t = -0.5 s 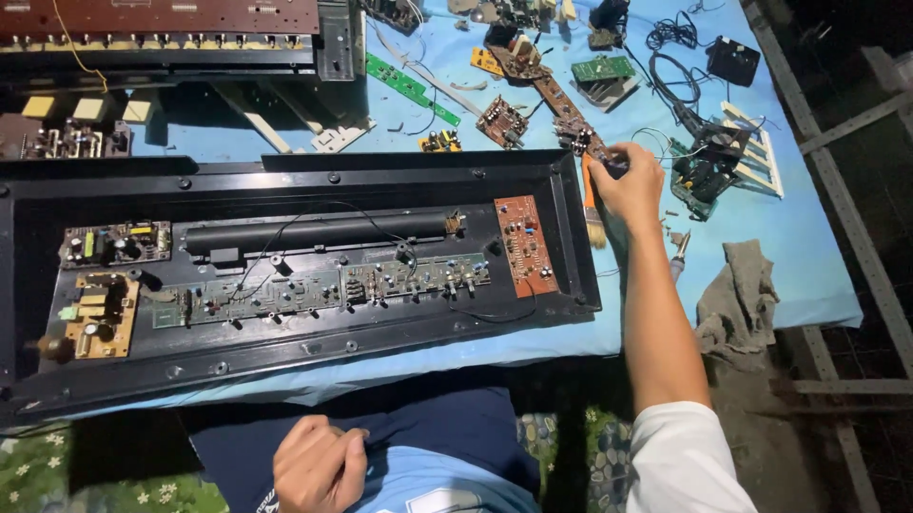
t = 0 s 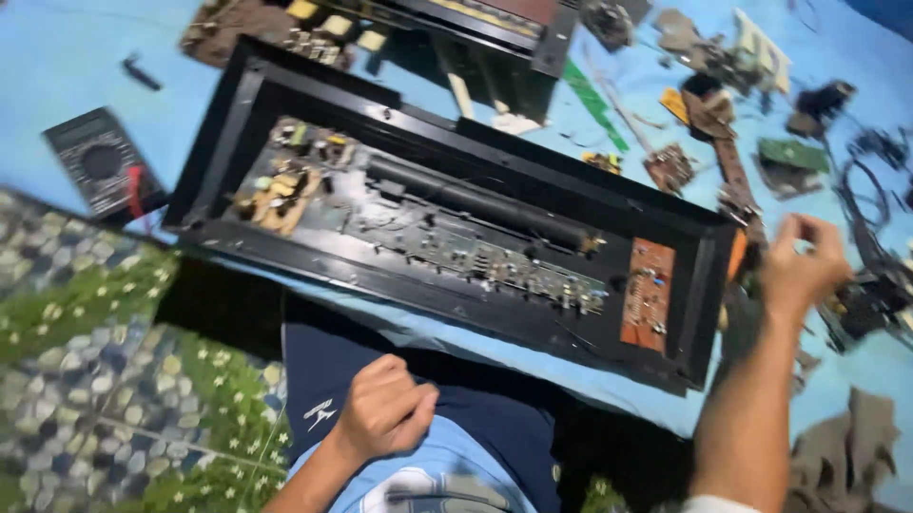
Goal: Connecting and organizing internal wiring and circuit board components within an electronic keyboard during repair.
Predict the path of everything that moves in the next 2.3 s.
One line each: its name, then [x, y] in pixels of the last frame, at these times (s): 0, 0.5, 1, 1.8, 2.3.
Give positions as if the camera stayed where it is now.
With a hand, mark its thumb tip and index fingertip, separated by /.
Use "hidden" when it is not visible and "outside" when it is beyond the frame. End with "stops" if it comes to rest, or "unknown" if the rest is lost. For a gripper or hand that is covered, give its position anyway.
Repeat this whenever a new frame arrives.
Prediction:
short thin black wire: [644, 287] [487, 337] [463, 343] [454, 346] [445, 348]
left hand: [429, 393]/[432, 400] [459, 388]/[453, 356] [421, 387]/[413, 376] [407, 384]/[412, 366] [398, 386]/[412, 378]
right hand: [794, 221]/[796, 222] [474, 371]/[464, 356] [438, 376]/[427, 358] [427, 377]/[424, 368] [429, 380]/[424, 371]

